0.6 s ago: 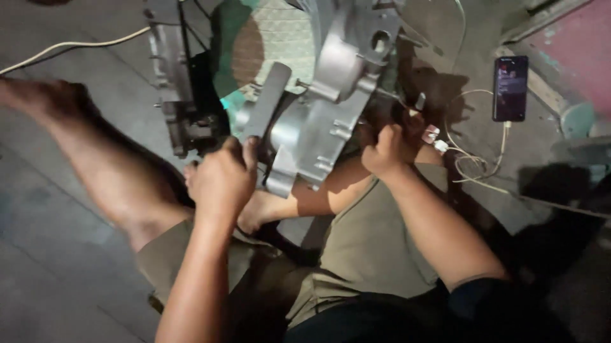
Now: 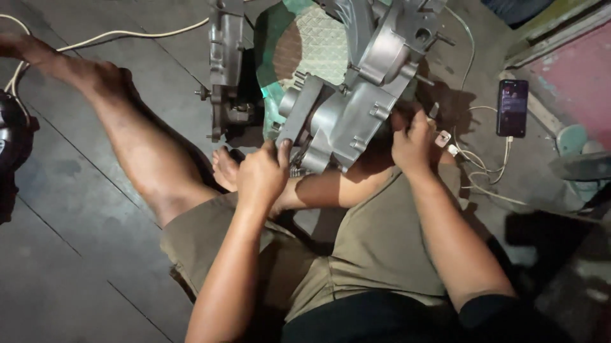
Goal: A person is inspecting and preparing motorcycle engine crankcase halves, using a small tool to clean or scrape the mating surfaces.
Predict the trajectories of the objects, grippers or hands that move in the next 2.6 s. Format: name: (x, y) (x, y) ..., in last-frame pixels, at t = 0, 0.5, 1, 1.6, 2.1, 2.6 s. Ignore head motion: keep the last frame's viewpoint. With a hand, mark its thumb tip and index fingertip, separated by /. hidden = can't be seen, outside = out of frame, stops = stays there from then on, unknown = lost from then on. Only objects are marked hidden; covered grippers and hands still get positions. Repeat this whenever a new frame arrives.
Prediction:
flat metal file: (299, 112) (279, 167) (275, 188) stops
left hand: (287, 148)/(275, 162) (274, 200)/(270, 202) (261, 211)/(250, 197) (173, 292)/(144, 294) (205, 219)/(189, 211) (305, 203)/(294, 190)
right hand: (396, 121)/(403, 114) (381, 125)/(418, 99) (376, 127)/(406, 101) (393, 129)/(405, 107) (391, 116)/(403, 101) (427, 104)/(435, 100)

